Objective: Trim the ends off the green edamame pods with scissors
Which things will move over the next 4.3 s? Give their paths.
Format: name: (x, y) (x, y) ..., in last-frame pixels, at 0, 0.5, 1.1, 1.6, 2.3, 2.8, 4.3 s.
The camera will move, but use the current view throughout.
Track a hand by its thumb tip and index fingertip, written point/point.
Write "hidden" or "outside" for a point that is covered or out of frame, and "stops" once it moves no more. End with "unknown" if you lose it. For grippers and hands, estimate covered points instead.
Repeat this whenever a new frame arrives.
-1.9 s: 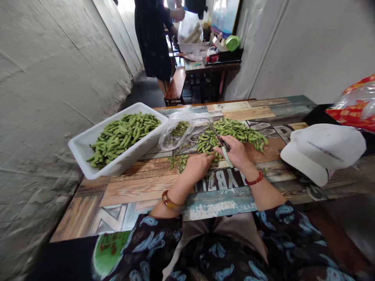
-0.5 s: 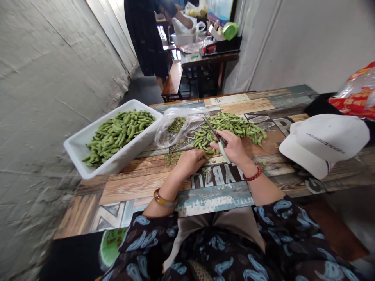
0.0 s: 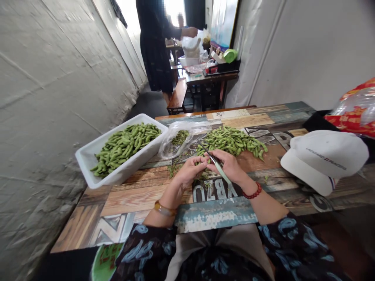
handful of green edamame pods: (200, 162) (202, 165) (191, 158) (193, 159) (191, 157) (189, 156) (195, 163)
left hand: (210, 161)/(206, 166) (214, 169)/(210, 171) (202, 156)/(200, 158) (203, 157)/(204, 155) (201, 158)/(200, 158) (194, 152)/(190, 153) (204, 156)/(201, 158)

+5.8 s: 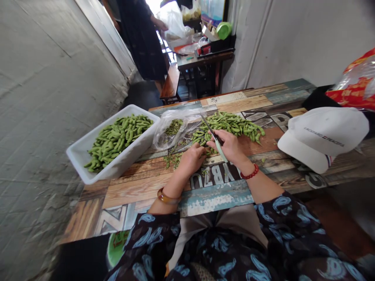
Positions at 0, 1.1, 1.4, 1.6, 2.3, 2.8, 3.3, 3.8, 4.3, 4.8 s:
scissors with pale green handles: (214, 138) (209, 146) (207, 144) (204, 147) (205, 150) (209, 142) (204, 146) (205, 147) (212, 139) (209, 141)
handful of green edamame pods: hidden (192, 151) (184, 149) (184, 149) (184, 149) (179, 150) (183, 150) (183, 152) (183, 153) (186, 150)
left hand: (205, 157)/(208, 157) (203, 148)/(202, 149) (195, 143)/(193, 145) (196, 144)/(195, 144) (195, 146)/(196, 146) (187, 141)/(185, 142) (192, 143)/(189, 143) (192, 144)/(190, 143) (189, 141)/(187, 145) (197, 151)/(199, 151)
right hand: (206, 142)/(207, 134) (201, 152)/(201, 141) (202, 154)/(202, 141) (202, 158)/(200, 145) (203, 158)/(200, 148) (204, 151)/(204, 140) (201, 159)/(200, 144) (201, 158)/(201, 146) (206, 146)/(207, 136) (205, 147)/(205, 138)

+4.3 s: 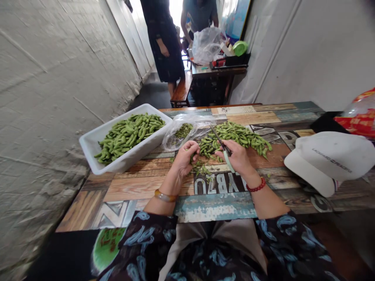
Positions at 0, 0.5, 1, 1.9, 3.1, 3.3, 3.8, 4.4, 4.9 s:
scissors with pale green handles: (222, 147) (218, 148) (221, 148) (214, 155) (213, 155) (213, 156) (214, 156) (217, 150) (217, 150)
handful of green edamame pods: (192, 156) (195, 153) (198, 150) (194, 151) stops
left hand: (200, 145)/(197, 148) (204, 156)/(206, 156) (206, 148)/(205, 153) (207, 150)/(203, 153) (205, 151)/(205, 153) (205, 151)/(205, 154) (205, 151)/(202, 155) stops
right hand: (215, 152)/(217, 143) (214, 153)/(215, 145) (214, 153)/(215, 144) (211, 164)/(209, 154) (211, 164)/(210, 156) (212, 164)/(210, 156) (212, 164)/(210, 158) (213, 157)/(214, 147) (213, 157)/(213, 147)

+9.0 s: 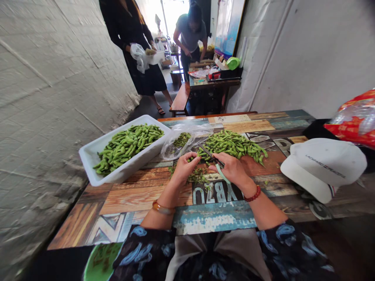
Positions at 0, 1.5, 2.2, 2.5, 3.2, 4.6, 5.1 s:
scissors with pale green handles: (214, 159) (212, 162) (212, 162) (211, 162) (224, 153) (216, 158) (211, 162)
right hand: (211, 167)/(210, 157) (211, 173)/(208, 158) (210, 171)/(207, 158) (209, 172)/(207, 159) (216, 159)/(218, 150) (211, 166)/(211, 155) (208, 174)/(206, 160)

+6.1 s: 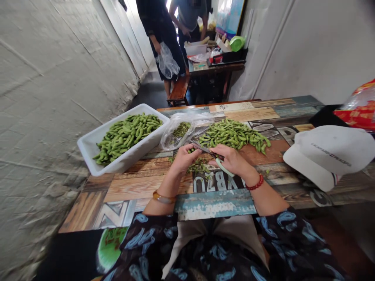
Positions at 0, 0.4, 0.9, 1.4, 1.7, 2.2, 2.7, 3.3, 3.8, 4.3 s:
scissors with pale green handles: (212, 155) (216, 152) (214, 151) (212, 150) (211, 150) (212, 152) (214, 151) (215, 150) (224, 147) (238, 137)
handful of green edamame pods: (191, 151) (191, 148) (187, 150) (190, 150) (191, 150) (193, 150) (194, 151) (148, 125) (130, 134) hidden
left hand: (204, 150)/(203, 151) (202, 149)/(198, 148) (196, 145)/(191, 146) (201, 147)/(198, 148) (202, 147)/(202, 147) (204, 148)/(203, 150) (204, 148)/(203, 148) (156, 120)/(156, 123) (139, 137)/(142, 131) (168, 130)/(171, 125)
right hand: (210, 164)/(207, 155) (211, 160)/(210, 150) (209, 161)/(209, 149) (209, 162)/(207, 149) (210, 161)/(207, 148) (208, 163)/(206, 150) (210, 159)/(209, 149) (212, 156)/(211, 148) (216, 148)/(217, 140) (229, 137)/(229, 130)

